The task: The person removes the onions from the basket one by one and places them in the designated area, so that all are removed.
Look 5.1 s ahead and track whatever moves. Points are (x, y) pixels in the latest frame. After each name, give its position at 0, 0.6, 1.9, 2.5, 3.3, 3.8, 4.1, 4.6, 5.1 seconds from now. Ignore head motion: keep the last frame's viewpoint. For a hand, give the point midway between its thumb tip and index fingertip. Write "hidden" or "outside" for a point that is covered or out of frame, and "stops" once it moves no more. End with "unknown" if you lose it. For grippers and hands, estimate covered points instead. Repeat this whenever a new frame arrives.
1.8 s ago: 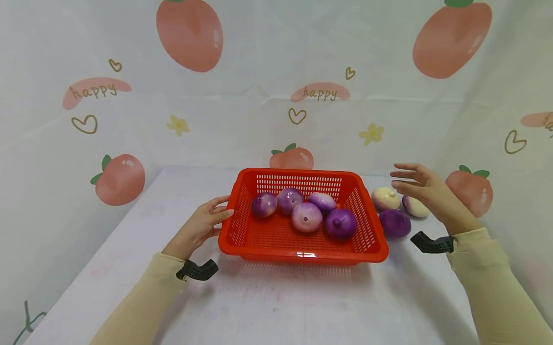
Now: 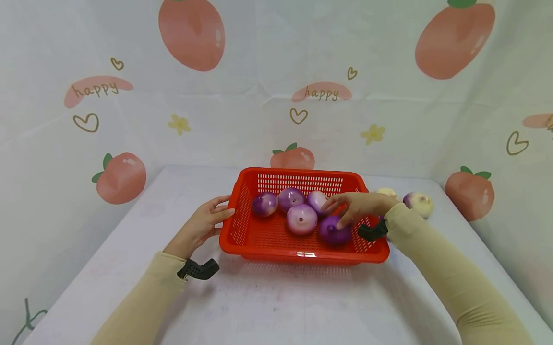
dark purple onion: (335, 230) (329, 236) (382, 179) (427, 193) (430, 215) (431, 228) stops
right hand: (327, 221) (325, 233) (387, 176) (439, 191) unknown

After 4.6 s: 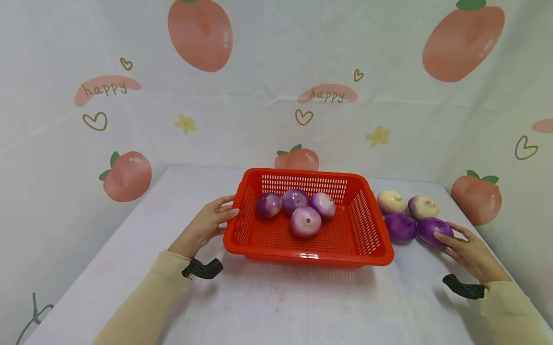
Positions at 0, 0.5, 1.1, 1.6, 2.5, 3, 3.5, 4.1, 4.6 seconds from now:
right hand: (440, 228) (441, 228) (445, 230) (445, 231) (444, 231) (446, 228) (451, 179) (332, 166) (299, 197)

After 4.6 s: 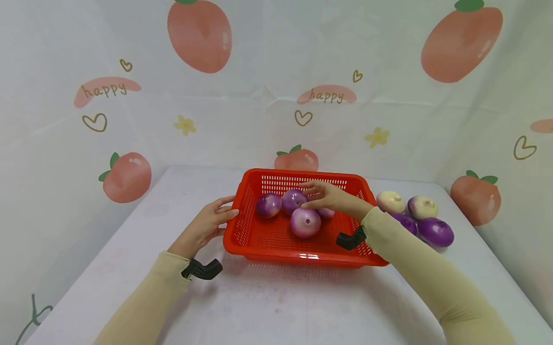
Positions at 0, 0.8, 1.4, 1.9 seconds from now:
purple onion with pale pink end: (305, 222) (304, 227) (303, 223) (302, 203)
right hand: (299, 198) (300, 223) (300, 220) (300, 201)

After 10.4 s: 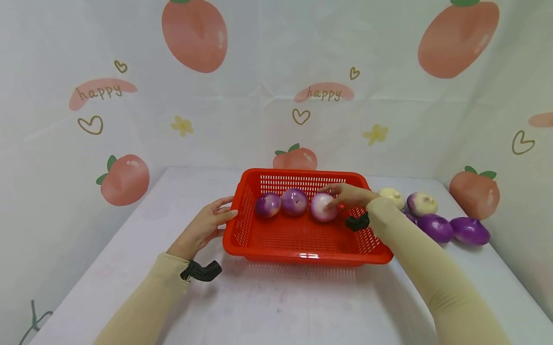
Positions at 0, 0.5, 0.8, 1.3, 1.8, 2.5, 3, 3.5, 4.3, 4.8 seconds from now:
purple onion with white end: (324, 207) (324, 209) (325, 206) (326, 182) (357, 171) (396, 195) (424, 214) (421, 233) (408, 250) (406, 252)
right hand: (319, 202) (320, 205) (321, 202) (325, 180) (360, 159) (403, 187) (437, 204) (428, 230) (409, 248) (407, 249)

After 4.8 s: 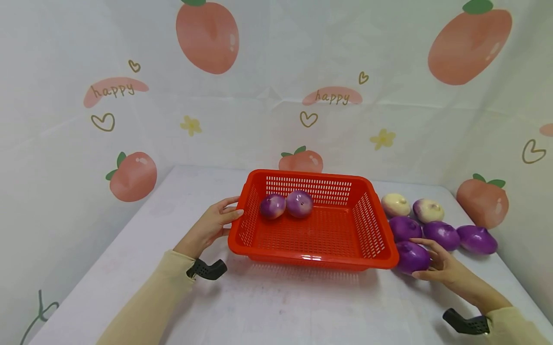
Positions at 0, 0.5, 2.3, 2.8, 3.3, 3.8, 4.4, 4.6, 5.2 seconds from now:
right hand: (412, 255) (417, 258) (417, 258) (437, 237) (374, 173) (303, 179) (297, 197) stops

